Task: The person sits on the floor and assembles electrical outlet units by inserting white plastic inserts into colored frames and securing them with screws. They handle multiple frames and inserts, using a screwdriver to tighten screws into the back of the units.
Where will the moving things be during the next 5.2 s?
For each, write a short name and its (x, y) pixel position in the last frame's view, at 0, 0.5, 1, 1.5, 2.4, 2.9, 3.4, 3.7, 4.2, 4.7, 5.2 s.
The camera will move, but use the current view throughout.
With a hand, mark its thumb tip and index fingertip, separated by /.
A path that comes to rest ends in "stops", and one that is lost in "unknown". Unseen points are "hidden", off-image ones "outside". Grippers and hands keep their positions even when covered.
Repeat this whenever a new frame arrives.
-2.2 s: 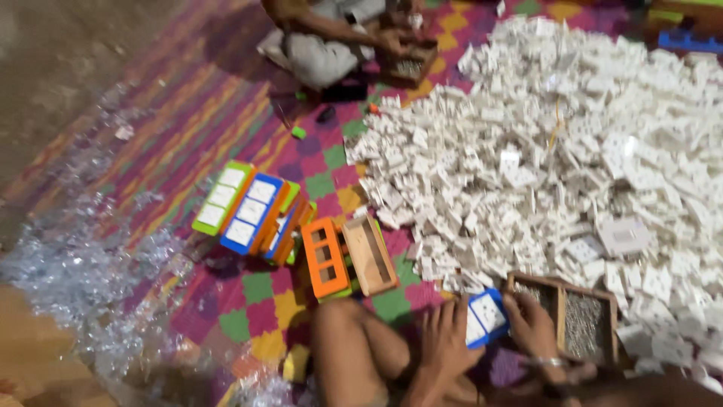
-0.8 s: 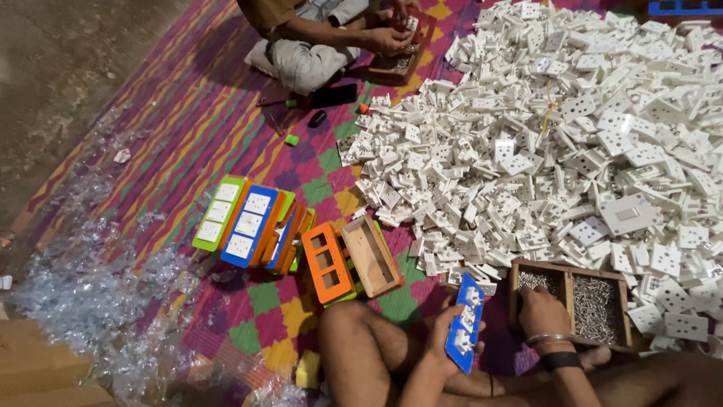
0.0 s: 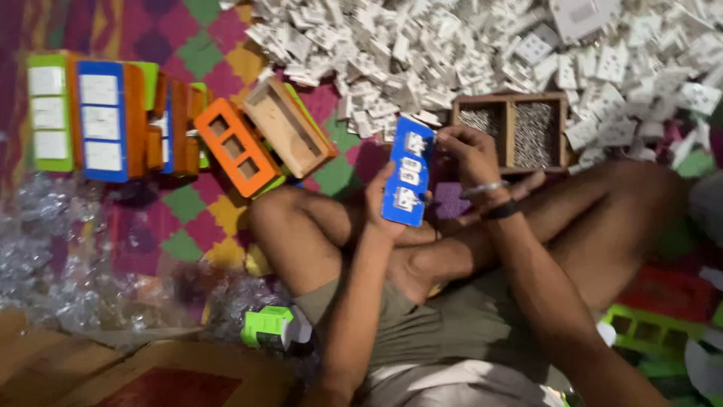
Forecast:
blue faceplate with white sockets: (409, 171) (411, 172) (412, 171) (410, 172) (406, 173) (402, 170) (403, 169) (410, 172) (413, 174) (423, 181) (422, 180)
left hand: (389, 160)/(411, 157) (390, 164)/(414, 156) (393, 167)/(413, 160) (388, 165)/(411, 157) (384, 163)/(406, 156) (378, 161)/(404, 149) (382, 162)/(409, 148) (390, 164)/(413, 155) (399, 166)/(415, 160) (418, 176)/(421, 152) (419, 175)/(422, 151)
right hand: (442, 140)/(440, 139) (438, 145)/(435, 147) (438, 146)/(435, 148) (432, 144)/(431, 145) (426, 153)/(430, 144) (424, 163)/(427, 150) (470, 146)/(479, 141) (469, 154)/(471, 151) (470, 149)/(472, 144) (443, 148)/(441, 146) (439, 152)/(438, 146)

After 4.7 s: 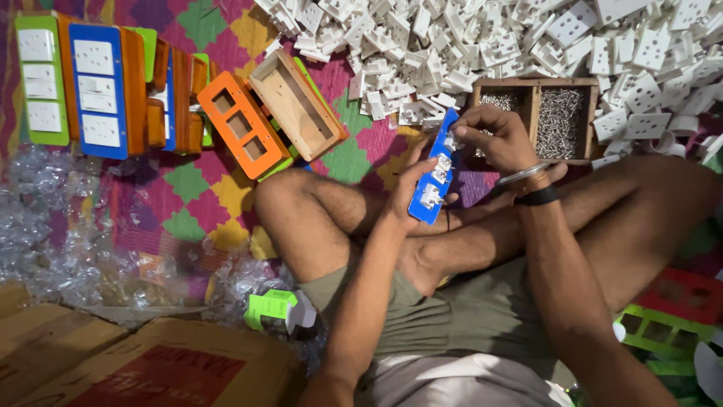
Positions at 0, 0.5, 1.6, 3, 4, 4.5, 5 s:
blue faceplate with white sockets: (436, 167) (436, 166) (437, 170) (299, 69) (39, 109) stops
wooden outlet box: (296, 104) (296, 104) (296, 104) (320, 78) (104, 119) stops
orange three-slot faceplate: (241, 124) (241, 124) (241, 124) (241, 124) (241, 124) (264, 78) (416, 162)
wooden outlet box: hidden hidden hidden hidden hidden (292, 82) (443, 153)
left hand: (432, 161)/(436, 136) (433, 161)/(437, 135) (434, 167)/(436, 138) (326, 86)/(258, 51) (44, 161)/(58, 135) (310, 115)/(273, 85) (400, 185)/(383, 128)
right hand: (459, 133)/(458, 130) (455, 138)/(454, 131) (454, 131)/(466, 125) (443, 143)/(452, 136) (441, 143)/(451, 136) (438, 146)/(447, 142) (452, 151)/(424, 130)

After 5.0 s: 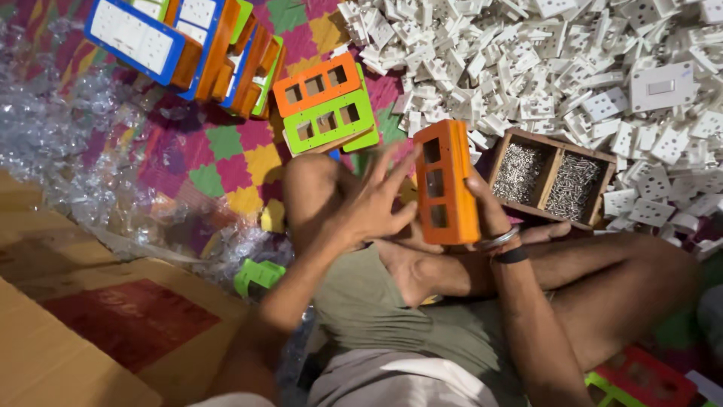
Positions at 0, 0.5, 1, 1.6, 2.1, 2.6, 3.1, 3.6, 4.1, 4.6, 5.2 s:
orange three-slot faceplate: (436, 183) (431, 189) (437, 187) (444, 184) (429, 165) (437, 159) (449, 162) (453, 158) (452, 157) (444, 158) (440, 158)
wooden outlet box: (462, 183) (466, 180) (329, 94) (326, 108) stops
white socket insert: hidden hidden hidden hidden hidden (498, 136) (440, 167) (430, 173) (430, 171) (425, 175) (422, 176)
left hand: (416, 198)/(417, 143) (412, 218)/(409, 150) (342, 135)/(319, 69) (407, 167)/(419, 151) (395, 150)/(414, 149) (410, 149)/(426, 139) (413, 152)/(435, 142) (414, 151)/(446, 154) (432, 161)/(441, 150) (423, 161)/(433, 151) (420, 160)/(430, 155)
right hand: (471, 183)/(451, 159) (488, 175)/(437, 178) (494, 153)/(466, 154) (490, 167)/(485, 154) (489, 58)/(505, 45) (504, 132)/(514, 133) (451, 172)/(452, 167) (440, 179)/(440, 178) (456, 173)/(463, 178) (504, 181)/(508, 172) (545, 166)/(548, 166)

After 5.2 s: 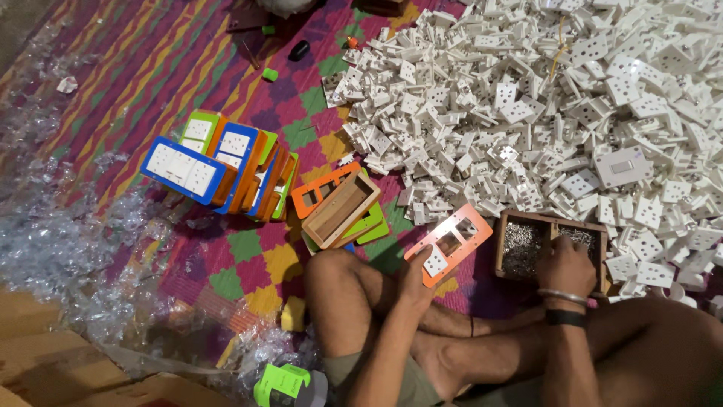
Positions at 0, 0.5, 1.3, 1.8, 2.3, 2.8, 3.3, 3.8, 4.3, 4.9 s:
orange three-slot faceplate: (448, 244) (450, 247) (453, 248) (466, 241) (459, 241) (463, 241) (467, 240) (439, 239) (449, 245) (438, 245)
white socket insert: (434, 262) (435, 264) (440, 265) (449, 261) (442, 261) (447, 262) (450, 261) (428, 256) (437, 259) (423, 259)
left hand: (430, 247)/(438, 241) (430, 248)/(439, 242) (432, 242)/(444, 238) (439, 248)/(453, 243) (435, 250)/(450, 249) (442, 251)/(453, 249) (444, 252)/(453, 248) (420, 242)/(435, 238) (430, 243)/(443, 239) (413, 241)/(429, 240)
right hand: (547, 242)/(549, 242) (561, 250)/(566, 251) (536, 247)/(538, 242) (463, 272)/(458, 269) (455, 272)/(453, 271) (457, 273)/(459, 271) (459, 273)/(459, 274) (558, 256)/(569, 257) (572, 249)/(577, 246) (480, 254)/(485, 241)

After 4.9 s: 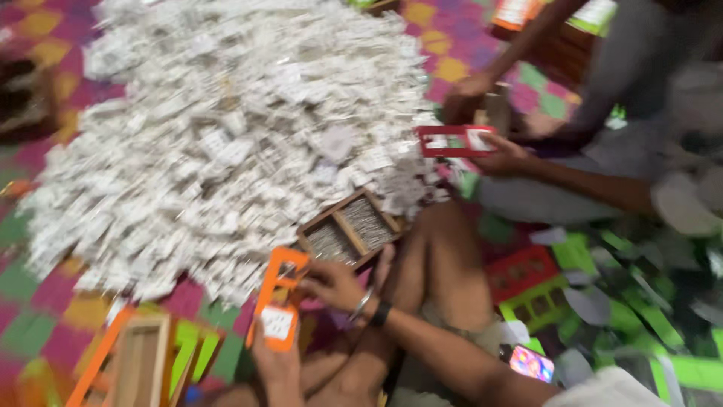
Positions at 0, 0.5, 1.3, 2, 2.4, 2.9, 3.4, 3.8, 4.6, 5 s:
orange three-slot faceplate: (279, 300) (306, 285) (315, 278) (324, 259) (311, 258) (283, 267) (288, 263) (291, 261) (287, 262) (286, 267)
white socket insert: (277, 323) (296, 314) (312, 308) (316, 286) (310, 291) (286, 295) (292, 290) (294, 290) (292, 291) (290, 296)
left hand: (254, 318)/(269, 303) (277, 313)/(285, 299) (298, 304)/(303, 285) (332, 314)/(310, 292) (305, 310)/(293, 291) (287, 311)/(277, 300) (294, 305)/(285, 295) (296, 304)/(284, 296) (294, 304)/(284, 294) (293, 310)/(281, 302)
right hand: (303, 285)/(299, 271) (313, 299)/(311, 296) (305, 301)/(318, 295) (332, 240)/(331, 246) (329, 228)/(329, 241) (338, 256)/(332, 255) (326, 268)/(324, 262) (308, 287)/(308, 288) (303, 289)/(304, 288) (293, 300)/(300, 296)

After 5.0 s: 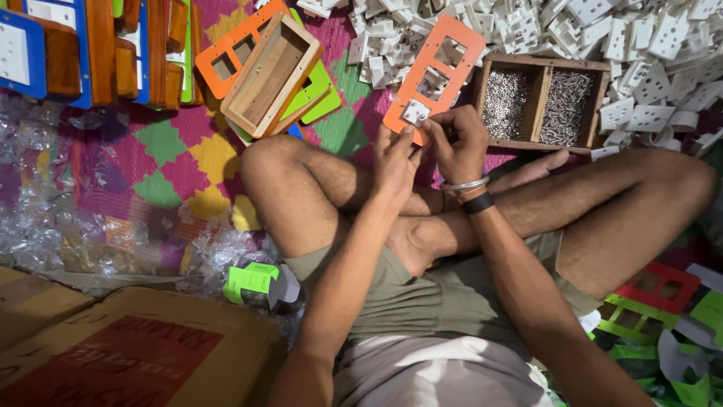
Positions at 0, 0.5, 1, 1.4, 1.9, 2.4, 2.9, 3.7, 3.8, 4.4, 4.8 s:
orange three-slot faceplate: (435, 80) (437, 79) (425, 76) (419, 73) (429, 79) (472, 85) (474, 90) (481, 95) (479, 94) (480, 95) (481, 102)
white socket insert: (416, 112) (418, 114) (408, 107) (404, 106) (411, 109) (445, 123) (448, 127) (456, 130) (452, 130) (455, 126) (453, 121)
left hand: (409, 128)/(403, 112) (412, 129)/(407, 116) (404, 121)/(399, 104) (400, 124)/(393, 108) (407, 125)/(403, 108) (436, 133)/(435, 113) (439, 138)/(438, 113) (441, 143)/(442, 117) (440, 144)/(442, 118) (441, 144)/(442, 116) (433, 142)/(458, 115)
right hand: (427, 120)/(436, 122) (423, 128)/(446, 116) (419, 147)/(428, 120) (466, 117)/(471, 121) (485, 113)/(484, 108) (458, 116)/(462, 109) (457, 117)/(460, 113) (469, 104)/(476, 106) (462, 110)/(475, 109) (461, 113)/(480, 108) (505, 95)/(507, 99)

